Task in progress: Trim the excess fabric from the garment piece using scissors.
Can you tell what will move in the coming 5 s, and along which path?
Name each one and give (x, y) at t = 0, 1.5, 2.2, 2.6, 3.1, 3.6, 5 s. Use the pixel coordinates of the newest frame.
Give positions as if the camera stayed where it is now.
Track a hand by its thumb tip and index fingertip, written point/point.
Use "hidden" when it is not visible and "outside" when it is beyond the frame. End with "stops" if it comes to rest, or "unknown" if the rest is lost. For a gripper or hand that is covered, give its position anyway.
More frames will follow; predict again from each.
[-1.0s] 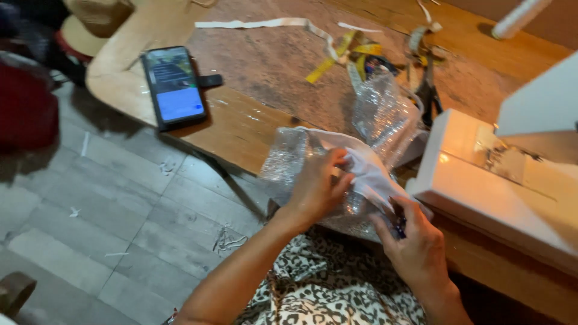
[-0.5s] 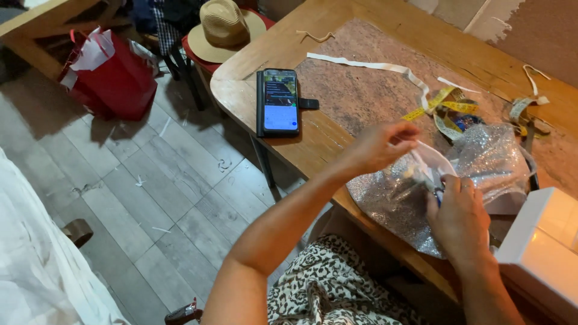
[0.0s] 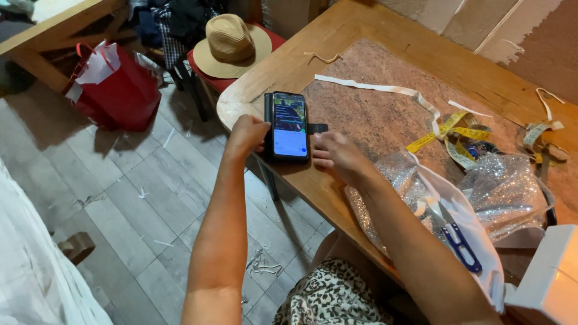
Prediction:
smartphone in black flip case: (288, 126) (286, 54) stops
left hand: (269, 126)/(265, 127) (279, 64)/(289, 77) (275, 67)/(294, 79) (274, 70)/(293, 82) (274, 69)/(292, 81) (274, 71)/(292, 82) (277, 68)/(292, 80)
right hand: (313, 131)/(321, 134) (293, 94)/(318, 74) (290, 94)/(308, 74) (306, 105)/(313, 74) (306, 99)/(311, 71) (307, 100)/(313, 75) (283, 100)/(310, 76)

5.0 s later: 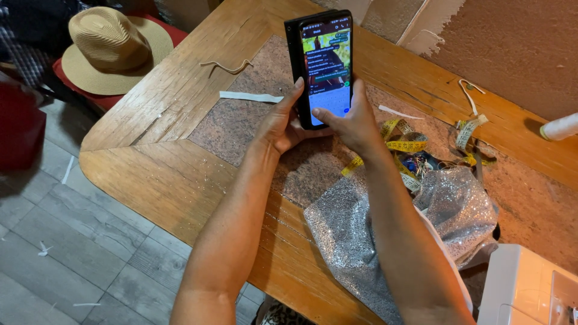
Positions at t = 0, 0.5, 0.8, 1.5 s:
right hand: (305, 112)/(337, 84) (338, 97)/(336, 82) (348, 87)/(340, 83) (318, 106)/(340, 87)

